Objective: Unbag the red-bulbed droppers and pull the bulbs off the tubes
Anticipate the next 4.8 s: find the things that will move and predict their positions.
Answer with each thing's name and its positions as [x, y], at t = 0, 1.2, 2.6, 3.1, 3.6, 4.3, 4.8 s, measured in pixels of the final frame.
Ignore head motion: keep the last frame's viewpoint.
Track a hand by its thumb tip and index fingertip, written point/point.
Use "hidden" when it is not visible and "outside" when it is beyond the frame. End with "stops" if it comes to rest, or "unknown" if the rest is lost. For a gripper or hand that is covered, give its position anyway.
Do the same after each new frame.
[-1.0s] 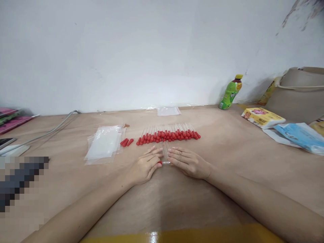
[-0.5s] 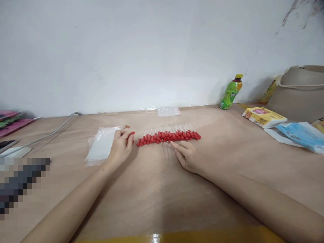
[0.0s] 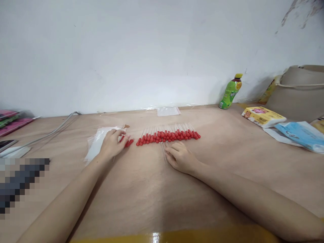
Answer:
red rubber bulb: [138, 142] [137, 141] [163, 157] [162, 160] [161, 162] [122, 135] [123, 139]
clear glass dropper tube: [142, 134] [141, 133] [168, 157] [167, 160] [167, 161] [170, 145] [169, 145]
left hand: [130, 137]/[127, 136] [137, 142]/[132, 141] [164, 159]/[168, 153] [163, 161]/[165, 161] [160, 163]/[164, 161] [129, 133]/[130, 131] [129, 136]/[128, 134]
right hand: [168, 153]/[166, 153] [161, 173]/[156, 153] [170, 160]/[164, 153] [170, 162]/[166, 158] [172, 163]/[168, 160] [175, 150]/[170, 145] [174, 150]/[172, 151]

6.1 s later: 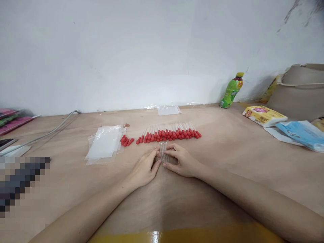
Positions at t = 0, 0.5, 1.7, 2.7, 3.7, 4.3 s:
red rubber bulb: [138, 141] [140, 139] [163, 154] [164, 159] [157, 154] [125, 136]
clear glass dropper tube: [143, 132] [143, 132] [169, 154] [168, 159] [174, 144] [171, 150]
left hand: [160, 161]/[162, 158] [142, 140]/[140, 138] [164, 157]/[165, 149] [164, 160]/[167, 159] [155, 153]/[159, 149] [132, 138]/[129, 137]
right hand: [165, 165]/[162, 156] [169, 156]/[166, 151] [173, 154]/[167, 151] [171, 161]/[166, 157] [181, 149]/[175, 143] [176, 150]/[173, 151]

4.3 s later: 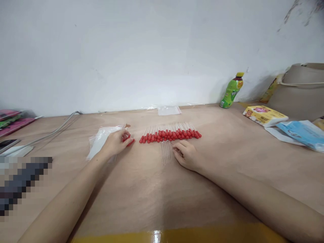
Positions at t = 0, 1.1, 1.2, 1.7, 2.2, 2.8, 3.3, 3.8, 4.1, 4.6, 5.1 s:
red rubber bulb: [142, 140] [135, 130] [142, 133] [163, 156] [163, 157] [165, 159] [164, 160] [164, 162] [163, 164] [152, 146] [120, 130]
clear glass dropper tube: [145, 132] [139, 121] [149, 125] [172, 154] [170, 157] [169, 159] [169, 160] [170, 162] [170, 163] [178, 142] [177, 148]
left hand: [133, 139]/[129, 137] [134, 135]/[133, 135] [138, 137]/[137, 137] [157, 157]/[159, 155] [165, 161]/[168, 155] [167, 161]/[169, 157] [166, 162]/[169, 160] [165, 164]/[169, 161] [164, 164]/[169, 161] [151, 147]/[154, 146] [123, 133]/[119, 130]
right hand: [176, 150]/[173, 151] [174, 154]/[173, 144] [177, 150]/[176, 137] [176, 156]/[171, 152] [174, 160]/[168, 156] [172, 162]/[166, 157] [173, 163]/[167, 159] [177, 164]/[168, 161] [179, 163]/[169, 161] [185, 146]/[180, 142] [183, 149]/[178, 146]

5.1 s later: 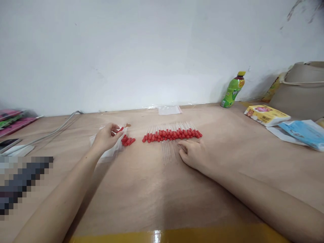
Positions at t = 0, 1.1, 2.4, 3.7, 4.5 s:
red rubber bulb: [144, 139] [143, 138] [165, 157] [164, 162] [122, 128]
clear glass dropper tube: [148, 130] [146, 130] [171, 157] [170, 162] [179, 146]
left hand: [124, 132]/[120, 129] [142, 140]/[140, 140] [168, 160]/[171, 154] [164, 163]/[168, 161] [123, 131]/[121, 125]
right hand: [184, 149]/[178, 146] [182, 149]/[178, 148] [175, 159]/[168, 154] [179, 161]/[171, 159] [184, 148]/[179, 147]

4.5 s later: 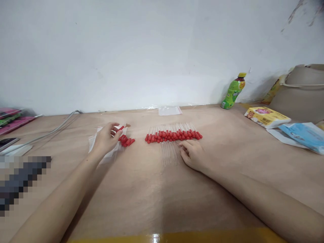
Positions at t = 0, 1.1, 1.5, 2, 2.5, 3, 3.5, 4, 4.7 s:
red rubber bulb: [147, 138] [147, 138] [147, 138] [147, 137] [152, 149] [162, 156] [164, 158] [165, 159] [164, 162]
clear glass dropper tube: [150, 130] [150, 130] [150, 130] [150, 129] [164, 142] [172, 156] [169, 158] [169, 159] [169, 162]
left hand: [122, 131]/[120, 126] [145, 143]/[144, 140] [145, 139]/[144, 140] [146, 138]/[144, 139] [148, 152]/[149, 149] [157, 157]/[160, 155] [166, 161]/[169, 154] [165, 161]/[169, 157] [164, 164]/[167, 161]
right hand: [183, 149]/[179, 148] [179, 151]/[178, 151] [180, 149]/[180, 152] [180, 149]/[181, 153] [181, 152]/[176, 139] [177, 157]/[170, 150] [174, 161]/[168, 154] [172, 161]/[167, 158] [175, 164]/[169, 160]

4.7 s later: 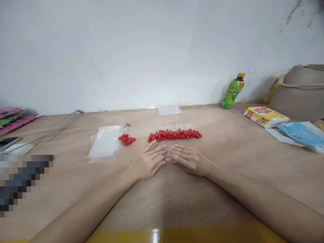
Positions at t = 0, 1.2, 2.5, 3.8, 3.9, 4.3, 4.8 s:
red rubber bulb: [164, 160] [123, 132] hidden hidden hidden hidden hidden
clear glass dropper tube: [169, 160] [178, 150] hidden hidden hidden hidden hidden
red rubber bulb: [150, 138] [150, 138] [150, 136] [161, 155] [161, 156] [162, 158] [164, 158]
clear glass dropper tube: [153, 130] [153, 130] [153, 129] [172, 154] [172, 155] [169, 157] [169, 158]
left hand: [165, 162]/[167, 160] [125, 134]/[121, 132] [151, 136]/[148, 138] [157, 158]/[156, 159] [158, 159]/[157, 160] [164, 160]/[165, 156] [166, 160]/[167, 157]
right hand: [176, 162]/[170, 158] [176, 154]/[177, 148] [177, 155]/[176, 147] [177, 156]/[173, 150] [177, 156]/[174, 152] [175, 159]/[172, 156] [172, 160]/[167, 156]

